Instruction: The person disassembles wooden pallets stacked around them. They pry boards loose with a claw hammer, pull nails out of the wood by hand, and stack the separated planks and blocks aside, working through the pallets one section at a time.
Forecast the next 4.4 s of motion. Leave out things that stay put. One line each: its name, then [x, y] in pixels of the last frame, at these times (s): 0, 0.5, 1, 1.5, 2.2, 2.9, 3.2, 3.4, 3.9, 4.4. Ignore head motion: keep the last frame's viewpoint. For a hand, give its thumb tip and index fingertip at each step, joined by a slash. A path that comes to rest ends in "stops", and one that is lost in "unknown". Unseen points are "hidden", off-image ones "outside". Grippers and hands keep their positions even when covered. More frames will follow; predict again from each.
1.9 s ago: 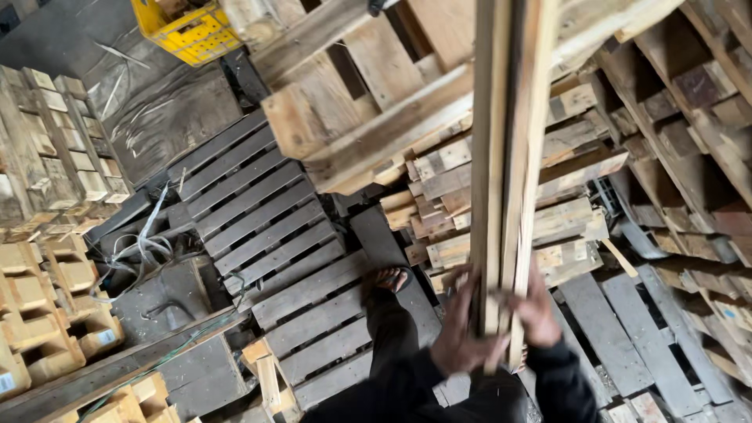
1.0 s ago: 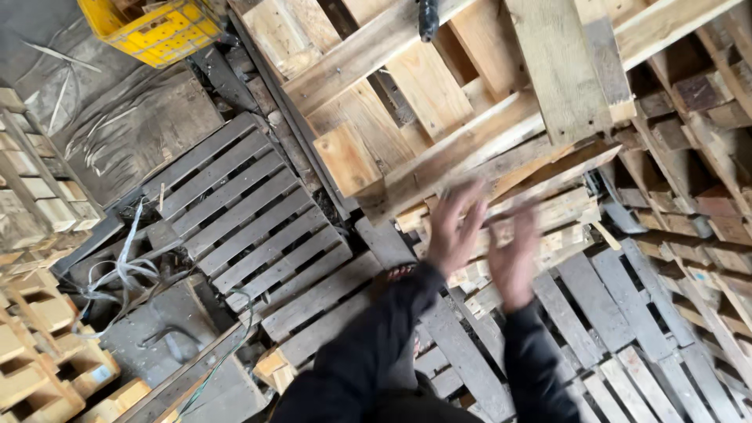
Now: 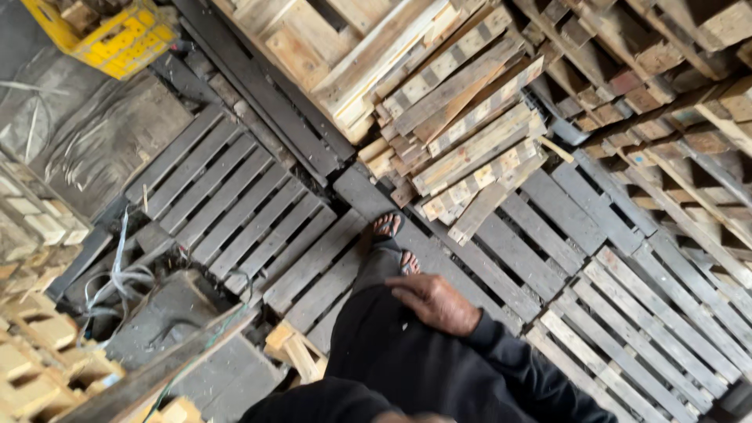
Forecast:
wide pale wooden plank: hidden hidden hidden hidden outside outside [261, 8] outside [227, 21] [215, 9]
right hand: [395, 292]/[387, 277] [411, 305]/[404, 293] [494, 367]/[493, 362] [334, 254]/[337, 251] outside [267, 24]/outside [219, 27]/outside [208, 25]/outside [283, 127]/[326, 115] [276, 122]/[315, 95]

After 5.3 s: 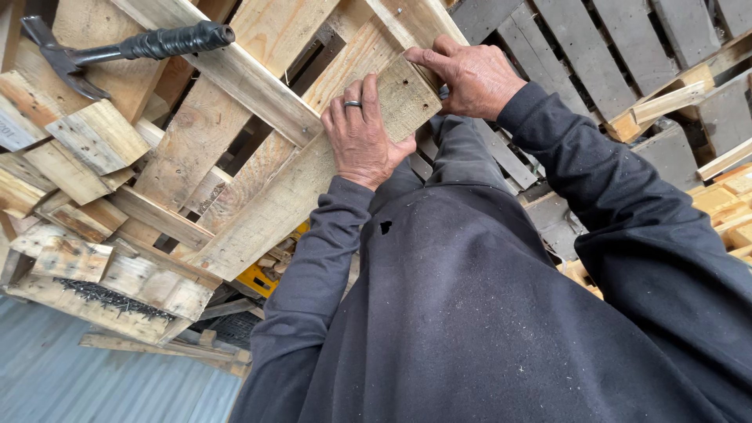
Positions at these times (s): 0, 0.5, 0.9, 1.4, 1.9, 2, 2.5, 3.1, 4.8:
wide pale wooden plank: [313, 173] [314, 176] [314, 177] [309, 129] [283, 146] stops
left hand: [415, 136]/[370, 73] [411, 139]/[370, 72] [421, 135]/[370, 72] [391, 40]/[367, 10] [170, 231]/[167, 227] [152, 256]/[147, 257] [141, 241]/[141, 249] [128, 281]/[133, 275] unknown
right hand: [436, 107]/[409, 49] [441, 111]/[406, 53] [440, 106]/[404, 46] [399, 80]/[401, 67] [378, 46]/[394, 31] [346, 76]/[361, 58] [273, 193]/[279, 182] [128, 277]/[121, 274] [152, 264]/[134, 263]

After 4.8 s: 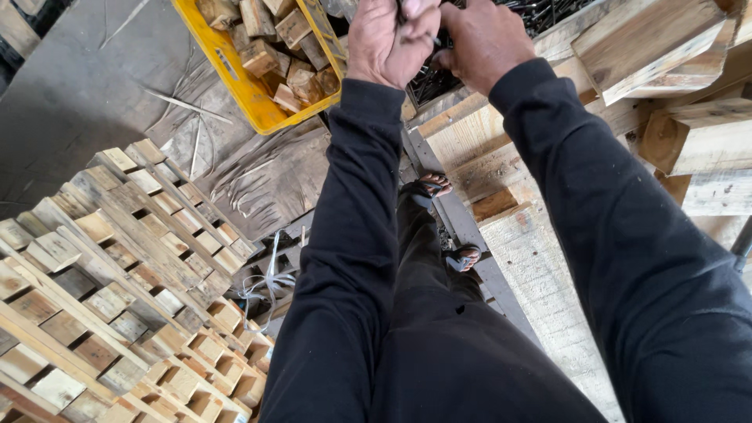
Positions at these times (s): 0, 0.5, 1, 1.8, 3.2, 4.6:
claw hammer with black grip: [744, 239] [744, 239] [744, 239] [744, 239] hidden outside
handful of nails: hidden [418, 12] [512, 51] [615, 316] [602, 346] [553, 393]
right hand: [440, 53]/[451, 19] outside/[481, 8] [539, 32]/[534, 21] [713, 376]/[719, 368] unknown

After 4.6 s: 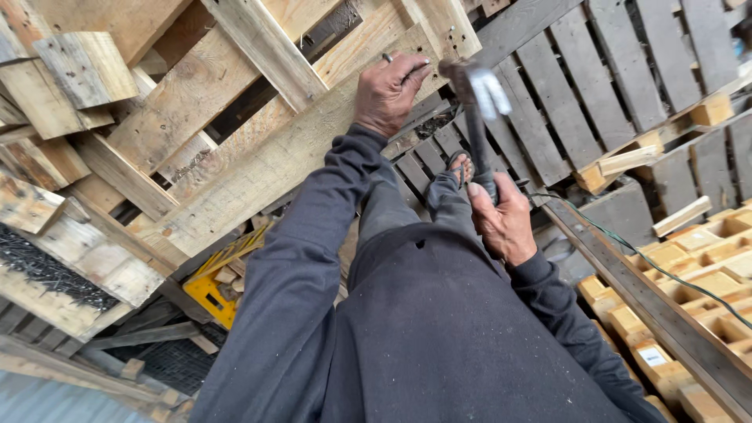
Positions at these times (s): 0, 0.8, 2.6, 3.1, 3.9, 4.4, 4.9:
claw hammer with black grip: [477, 135] [692, 219] [482, 109] [459, 107] [461, 124] [471, 128] [471, 123]
handful of nails: [409, 73] [375, 49] hidden [361, 60] [360, 106] [382, 48] [392, 60]
left hand: [428, 71]/[425, 66] [380, 39]/[383, 39] [359, 31]/[356, 23] [343, 42]/[356, 41] [361, 74]/[363, 83] [391, 56]/[390, 47] [403, 59]/[401, 48]
right hand: [473, 192]/[479, 192] [646, 240]/[590, 177] [487, 156]/[496, 156] [464, 161]/[473, 167] [445, 173]/[449, 184] [453, 183]/[454, 188] [453, 181]/[461, 185]

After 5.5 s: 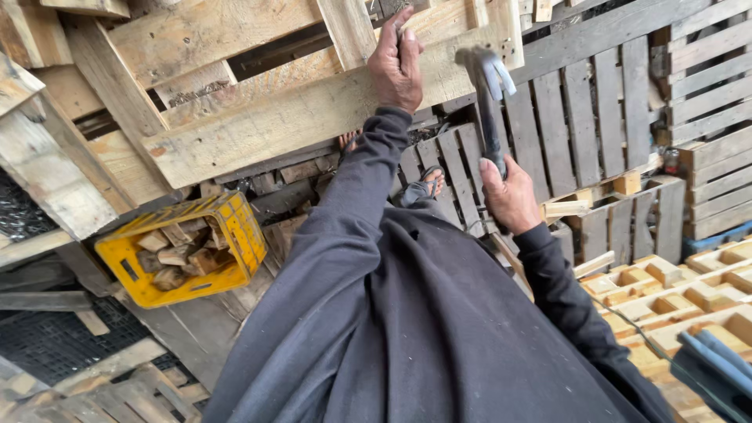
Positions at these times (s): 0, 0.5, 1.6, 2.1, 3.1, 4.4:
claw hammer with black grip: [490, 123] [494, 122] [488, 117] [458, 85] outside outside
stained wooden block: [15, 85] [15, 85] [15, 85] [15, 85] hidden [55, 57]
left hand: [409, 35]/[411, 14] [408, 29]/[412, 23] [411, 32]/[412, 15] [350, 33]/[352, 52] [232, 149]/[209, 151] [111, 32]/[127, 40]
right hand: [487, 164]/[487, 166] [493, 153]/[490, 167] [483, 162]/[484, 169] [462, 137]/[471, 155] [459, 30]/[465, 4] outside

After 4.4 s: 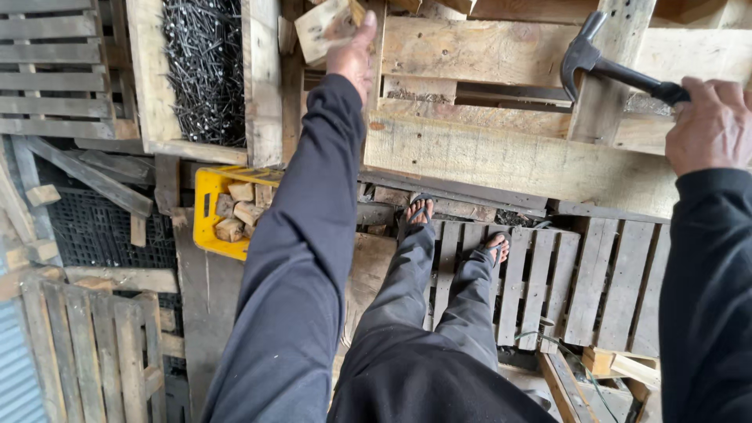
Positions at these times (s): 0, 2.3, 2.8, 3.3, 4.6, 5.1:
wide pale wooden plank: [523, 168] [536, 191] [527, 189] [516, 187] [565, 208] [565, 208]
claw hammer with black grip: [635, 79] hidden hidden hidden hidden [655, 129]
handful of nails: hidden hidden hidden hidden [496, 200] [513, 218]
right hand: [691, 112]/[692, 92] [528, 196]/[524, 176] unknown

